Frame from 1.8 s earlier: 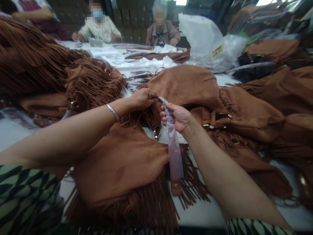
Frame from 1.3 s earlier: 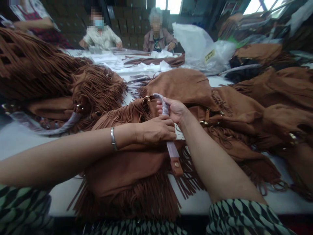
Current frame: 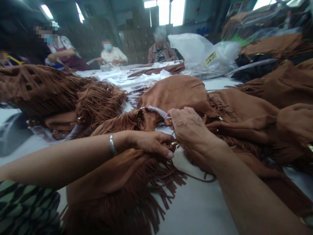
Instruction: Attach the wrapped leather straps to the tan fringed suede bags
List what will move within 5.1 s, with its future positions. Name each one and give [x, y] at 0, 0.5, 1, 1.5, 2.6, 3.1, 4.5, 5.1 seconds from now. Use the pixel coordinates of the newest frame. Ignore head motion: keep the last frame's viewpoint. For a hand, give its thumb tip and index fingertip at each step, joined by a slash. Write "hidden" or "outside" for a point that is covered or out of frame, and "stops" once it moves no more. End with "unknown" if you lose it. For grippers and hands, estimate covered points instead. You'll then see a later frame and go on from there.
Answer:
tan fringed suede bag: [117, 170] [102, 171] [104, 168] [102, 168] [102, 173] [105, 173] [105, 171] [106, 173]
plastic-wrapped leather strap: [165, 116] [146, 126] [137, 117] [135, 118] [144, 120] [146, 120] [149, 117] [150, 119]
left hand: [174, 159]/[174, 155] [126, 137]/[136, 120] [131, 133]/[138, 130] [130, 144]/[140, 139] [128, 133]/[139, 138] [126, 129]/[137, 137] [127, 132]/[141, 139] [132, 133]/[140, 141]
right hand: [172, 123]/[168, 120] [148, 118]/[150, 123] [134, 129]/[138, 130] [133, 125]/[142, 133] [140, 131]/[148, 140] [138, 132]/[143, 139] [147, 130]/[150, 139] [143, 135]/[148, 144]

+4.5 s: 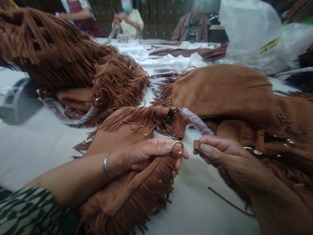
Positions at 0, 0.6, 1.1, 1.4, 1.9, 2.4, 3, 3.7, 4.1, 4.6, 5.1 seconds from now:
tan fringed suede bag: [127, 176] [127, 177] [130, 176] [129, 177] [129, 179] [129, 177] [130, 179] [122, 187] [128, 182] [121, 152] [114, 149]
plastic-wrapped leather strap: [201, 125] [198, 127] [211, 130] [211, 133] [211, 134] [208, 136] [200, 132] [203, 146] [190, 140] [192, 136] [197, 139]
left hand: [172, 145]/[185, 154] [173, 143]/[180, 155] [182, 155]/[179, 171] [183, 158]/[178, 172] [182, 159]/[176, 170] [179, 160]/[174, 169] [178, 155]/[178, 172] [189, 193]/[169, 198] [184, 209]/[162, 205] [174, 194]/[169, 191] [166, 184]/[166, 177]
right hand: [199, 146]/[196, 157] [187, 149]/[188, 160] [188, 165]/[193, 173] [186, 163]/[193, 172] [187, 168]/[195, 180] [184, 165]/[190, 175] [183, 159]/[186, 167] [192, 185]/[196, 190] [184, 186]/[185, 187] [185, 166]/[192, 176] [185, 163]/[190, 171]

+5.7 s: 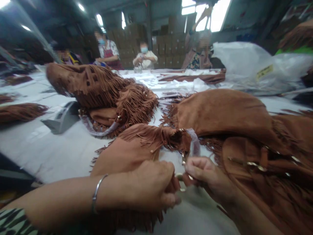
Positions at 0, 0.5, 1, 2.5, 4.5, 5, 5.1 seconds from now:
tan fringed suede bag: [130, 160] [125, 135] [103, 70] [120, 82] stops
plastic-wrapped leather strap: [195, 146] [193, 62] [168, 21] hidden hidden hidden hidden
tan fringed suede bag: [223, 114] [223, 114] [223, 114] [149, 158] [140, 156] stops
plastic-wrapped leather strap: hidden hidden hidden hidden [165, 110] [164, 129] [170, 138]
left hand: [181, 202]/[174, 187] [150, 95]/[145, 86] [135, 37]/[130, 39] [185, 119]/[184, 117] [145, 81]/[147, 94] [172, 112]/[167, 127] [185, 114]/[180, 126]

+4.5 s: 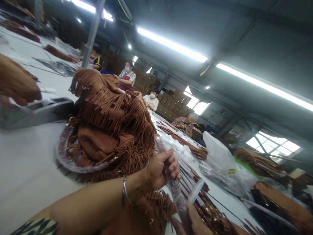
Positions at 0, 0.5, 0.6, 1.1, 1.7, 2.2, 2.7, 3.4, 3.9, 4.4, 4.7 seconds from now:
tan fringed suede bag: [139, 219] [139, 219] [139, 219] [139, 219] outside outside outside outside outside outside outside
plastic-wrapped leather strap: [174, 186] outside outside outside outside outside outside outside outside outside outside
left hand: [173, 148]/[169, 163] [206, 225]/outside [215, 234]/outside outside [177, 214]/[172, 208] outside/[180, 223] outside outside/[177, 231] outside outside outside

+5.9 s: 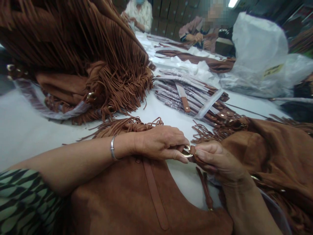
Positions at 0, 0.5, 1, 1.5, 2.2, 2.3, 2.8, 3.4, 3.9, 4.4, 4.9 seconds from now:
tan fringed suede bag: [137, 196] [136, 196] [137, 193] [136, 193] [127, 178] [128, 175] [127, 159] [142, 185] stops
plastic-wrapped leather strap: [257, 193] [242, 187] [246, 187] [239, 181] [216, 167] [217, 168] [226, 170] [238, 182] [227, 152] [221, 148] [228, 156]
left hand: [189, 164]/[187, 151] [185, 163]/[185, 152] [184, 156]/[179, 145] [184, 152]/[178, 142] [182, 129]/[191, 120] [183, 127]/[192, 118] [183, 121]/[183, 119] [282, 218]/[242, 220] [227, 178]/[217, 180] [216, 169]/[216, 168] [245, 171]/[230, 183]
right hand: [197, 150]/[202, 164] [194, 154]/[198, 169] [194, 147]/[193, 161] [191, 150]/[190, 163] [197, 123]/[191, 137] [198, 120]/[192, 135] [248, 205]/[258, 217] [239, 197]/[247, 206] [240, 170]/[231, 169] [220, 178]/[214, 175] [238, 181]/[230, 192]

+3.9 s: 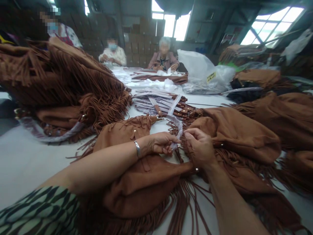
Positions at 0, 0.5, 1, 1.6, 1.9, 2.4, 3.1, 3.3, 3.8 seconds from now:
tan fringed suede bag: [137, 176] [137, 176] [137, 176] [137, 176] [137, 176] [129, 176] [132, 173] stops
plastic-wrapped leather strap: [179, 127] [178, 127] [179, 129] [180, 129] [182, 130] [190, 137] [181, 134] [176, 131] [169, 126]
left hand: [183, 143]/[178, 146] [181, 143]/[180, 142] [187, 133]/[182, 143] [182, 130]/[180, 140] [187, 137]/[180, 145] [198, 182]/[197, 176] [175, 143]/[181, 147] [172, 142]/[179, 145] [171, 144]/[175, 141]
right hand: [186, 134]/[184, 136] [179, 144]/[176, 144] [185, 140]/[185, 150] [186, 144]/[180, 141] [185, 141]/[181, 143] [197, 135]/[197, 143] [193, 134]/[193, 144] [188, 134]/[188, 142] [179, 139]/[179, 142]

